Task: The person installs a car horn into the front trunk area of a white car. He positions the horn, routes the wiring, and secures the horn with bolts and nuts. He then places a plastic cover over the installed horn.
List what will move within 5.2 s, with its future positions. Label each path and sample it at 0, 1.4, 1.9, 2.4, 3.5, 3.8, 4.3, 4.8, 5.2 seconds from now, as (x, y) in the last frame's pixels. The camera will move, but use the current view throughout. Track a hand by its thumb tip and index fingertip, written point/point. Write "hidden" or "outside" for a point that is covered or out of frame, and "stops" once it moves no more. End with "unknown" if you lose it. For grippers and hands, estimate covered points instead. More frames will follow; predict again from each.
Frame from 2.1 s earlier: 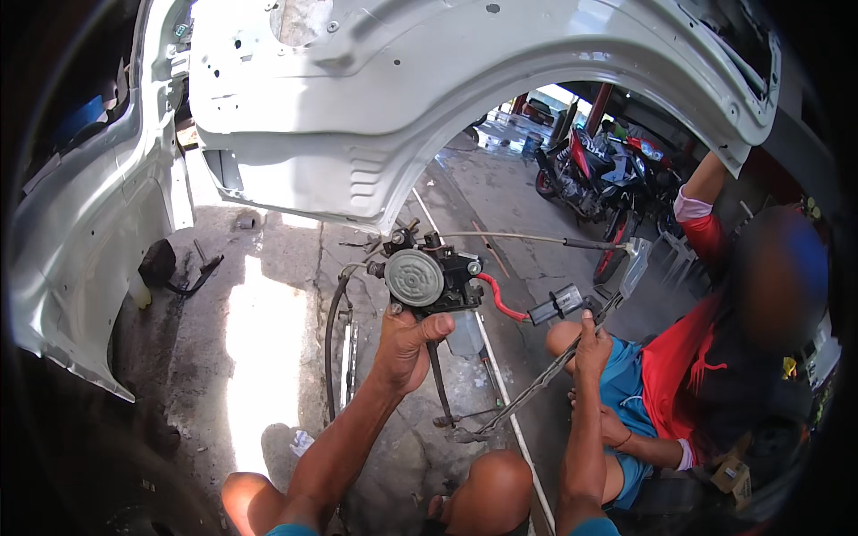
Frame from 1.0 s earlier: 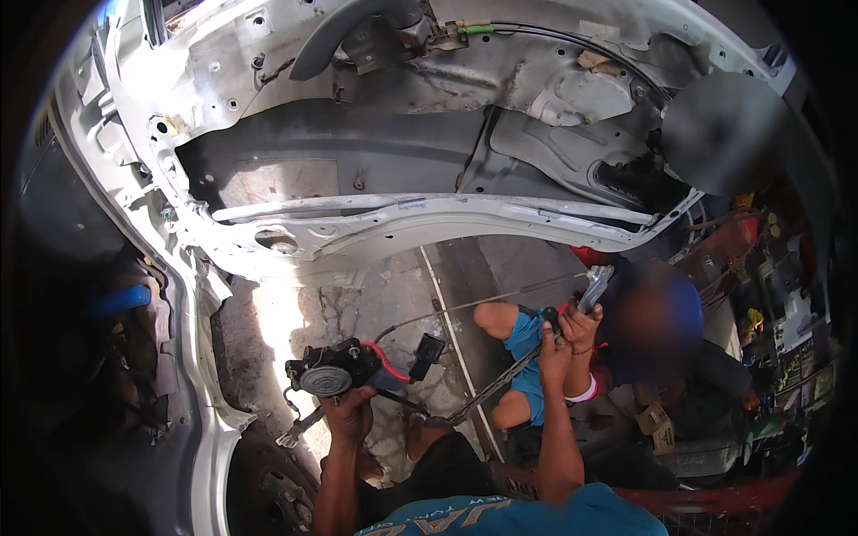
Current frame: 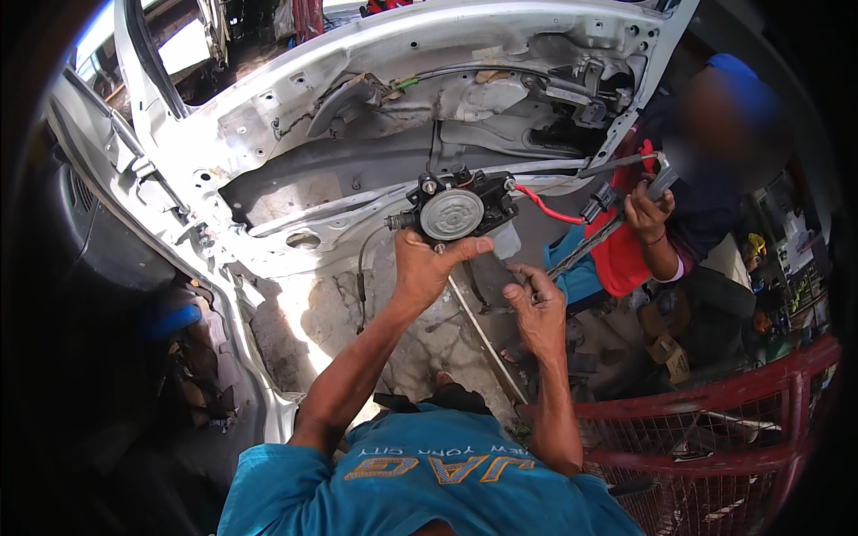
window regulator motor with cables and metal rails: (452, 214) (431, 178) (441, 180) (585, 82) (592, 129) (647, 140) (667, 202) (692, 263) (690, 271)
left hand: (483, 245)/(470, 220) (467, 192)/(463, 199) (353, 366)/(340, 353) (367, 356)/(359, 350) (274, 304)/(267, 294) (235, 280)/(223, 265) (254, 194)/(248, 180) (340, 174)/(330, 137) (411, 165)/(400, 126)
right hand: (502, 283)/(512, 274) (471, 190)/(463, 200) (501, 177)/(486, 182) (636, 112)/(586, 161) (647, 156)/(613, 190) (676, 175)/(640, 201) (688, 250)/(658, 255) (705, 322)/(691, 311) (705, 329)/(688, 334)

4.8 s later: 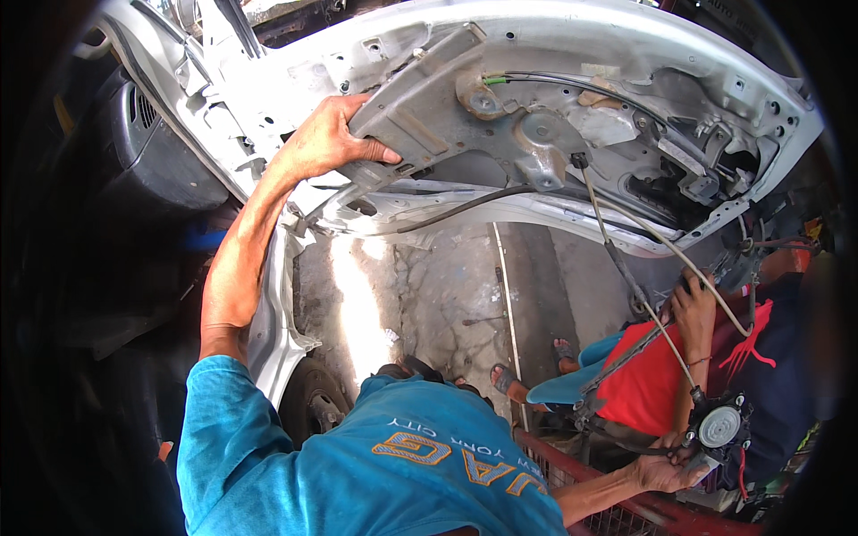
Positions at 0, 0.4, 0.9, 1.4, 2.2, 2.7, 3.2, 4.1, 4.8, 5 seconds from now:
window regulator motor with cables and metal rails: (719, 426) (714, 428) (717, 407) (713, 370) (691, 351) (689, 345) (680, 330) (600, 271) (581, 231) (565, 217)
left hand: (394, 163)/(396, 117) (470, 178)/(473, 128) (489, 168)/(481, 139) (470, 170)/(460, 137) (449, 167)/(459, 151) (416, 146)/(441, 149) (408, 166)/(398, 136) (335, 176)/(325, 153) (334, 171)/(320, 151) (334, 171)/(313, 159)
right hand: (704, 466)/(701, 445) (702, 471)/(685, 464) (705, 453)/(695, 436) (712, 425)/(688, 426) (695, 404)/(676, 406) (695, 402)/(673, 400) (693, 392)/(669, 387) (617, 309)/(596, 303) (604, 267)/(587, 268) (589, 252)/(570, 258)

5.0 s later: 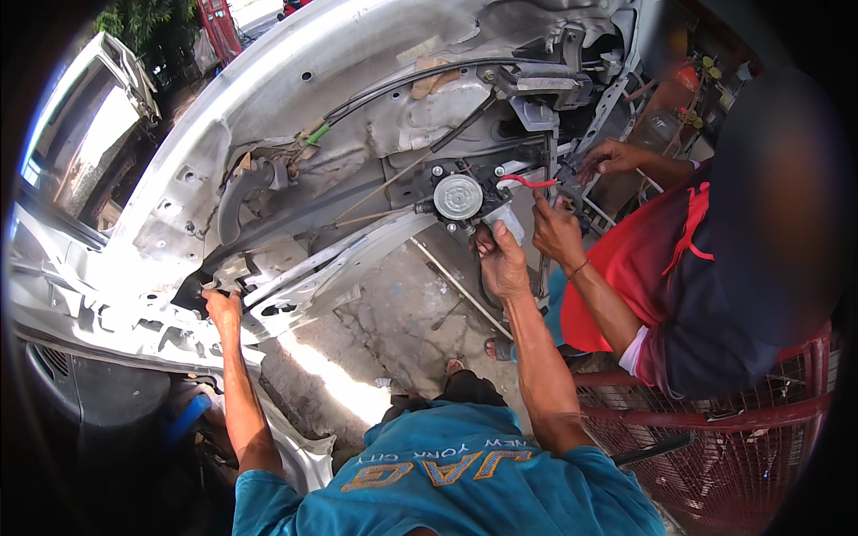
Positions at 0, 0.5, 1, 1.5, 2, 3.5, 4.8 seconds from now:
window regulator motor with cables and metal rails: (459, 197) (431, 177) (419, 162) (399, 167) (392, 164) (354, 187) hidden
left hand: (235, 291)/(211, 293) (238, 280)/(199, 298) (313, 262)/(285, 250) (403, 179)/(394, 164) (382, 165)/(381, 156) (338, 180)/(345, 189) (341, 185)/(343, 165)
right hand: (503, 220)/(488, 235) (474, 193)/(463, 203) (451, 173)/(454, 182) (426, 180)/(424, 181) (421, 182)/(415, 193) (356, 282)/(366, 290) (304, 253)/(324, 270)

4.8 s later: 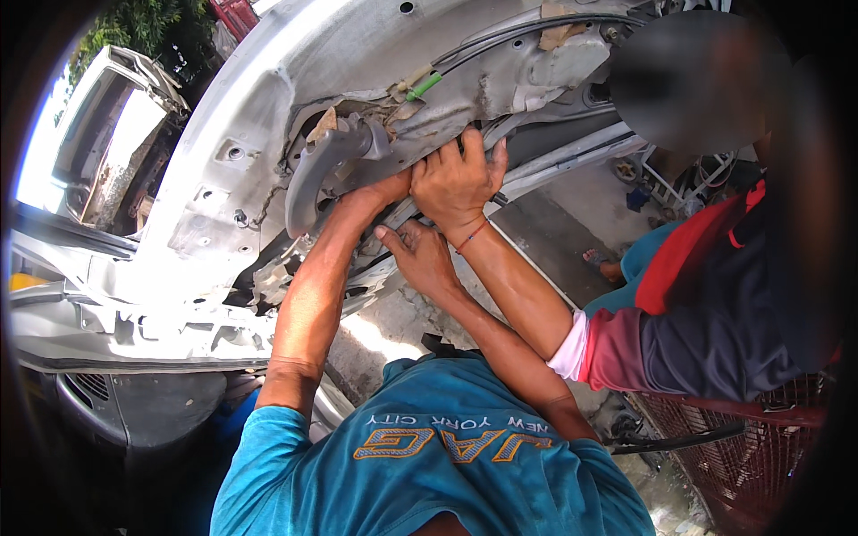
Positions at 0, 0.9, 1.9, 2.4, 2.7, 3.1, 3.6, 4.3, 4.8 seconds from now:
window regulator motor with cables and metal rails: hidden hidden (441, 181) (443, 174) (440, 177) (443, 180) (429, 196) (427, 252) (461, 287)
left hand: (415, 154)/(414, 131) (426, 162)/(432, 139) (422, 189)/(416, 189) (417, 201)/(413, 181) (416, 213)/(409, 195) (428, 218)/(415, 201) (401, 214)/(395, 211) (403, 242)/(381, 235) (442, 289)/(427, 262)
right hand: (380, 233)/(401, 250) (489, 244)/(500, 251) (449, 181)/(475, 165) (443, 151)/(445, 154) (439, 147)/(444, 155) (444, 156)/(444, 164) (431, 184)/(438, 194) (427, 180)/(445, 220) (457, 213)/(473, 279)

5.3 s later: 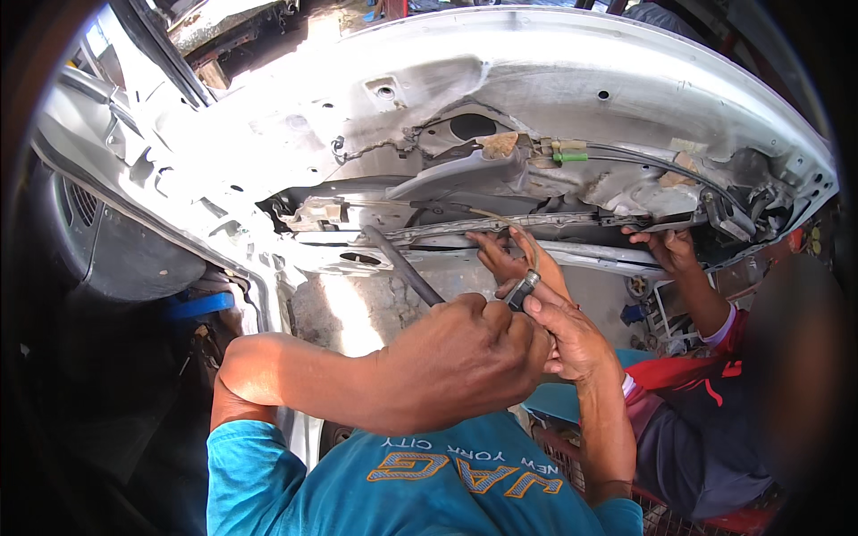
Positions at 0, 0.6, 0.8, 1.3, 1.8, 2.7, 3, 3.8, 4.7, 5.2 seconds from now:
window regulator motor with cables and metal rails: (520, 301) (516, 293) (523, 276) (572, 254) (592, 226) (598, 202) (597, 201) (599, 209) (561, 200) (558, 202)
left hand: (491, 358)/(494, 346) (484, 321)/(493, 290) (508, 297)/(505, 265) (562, 276)/(574, 249) (576, 238)/(577, 219) (577, 195)/(565, 202) (578, 197)/(561, 204) (524, 240)/(537, 203) (358, 196)/(364, 194) (301, 201)/(334, 192)
right hand: (529, 296)/(506, 271) (530, 278)/(528, 280) (539, 265)/(554, 257) (586, 237)/(592, 233) (592, 282)/(584, 283) (580, 230)/(578, 223) (578, 228)/(571, 224) (599, 216)/(593, 230) (557, 191)/(549, 186) (560, 203)/(551, 198)

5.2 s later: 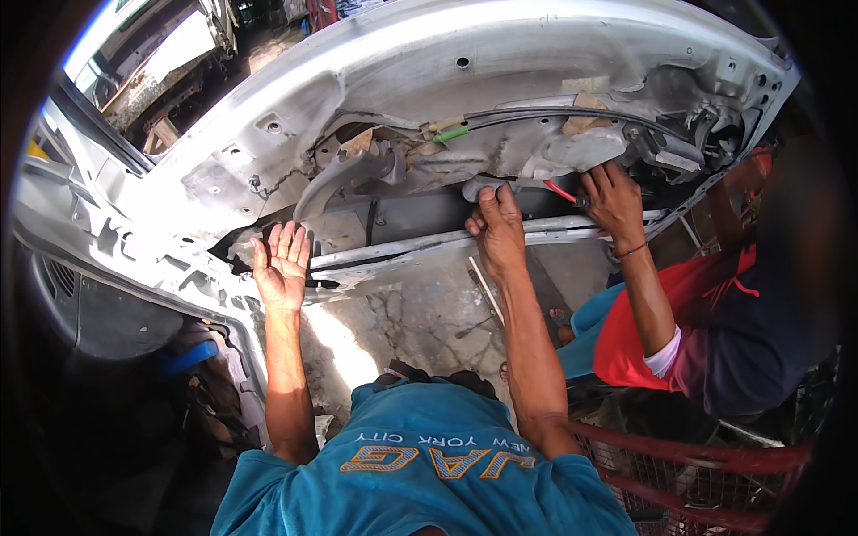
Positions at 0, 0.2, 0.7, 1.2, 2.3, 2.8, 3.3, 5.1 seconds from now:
window regulator motor with cables and metal rails: (488, 185) (497, 184) (528, 188) (503, 185) (498, 178) (502, 168) (507, 153) (505, 154)
left hand: (251, 241)/(280, 227) (264, 245)/(281, 241) (270, 237)/(263, 258) (258, 230)/(251, 246) (485, 199)/(479, 185) (489, 189)/(481, 182) (485, 171)/(479, 164) (478, 186)/(471, 167)
right hand: (488, 185)/(481, 183) (502, 186)/(496, 182) (531, 184)/(526, 173) (504, 189)/(508, 181) (510, 214)/(512, 211) (509, 201)/(517, 193) (504, 192)/(496, 206) (505, 193)/(498, 204)

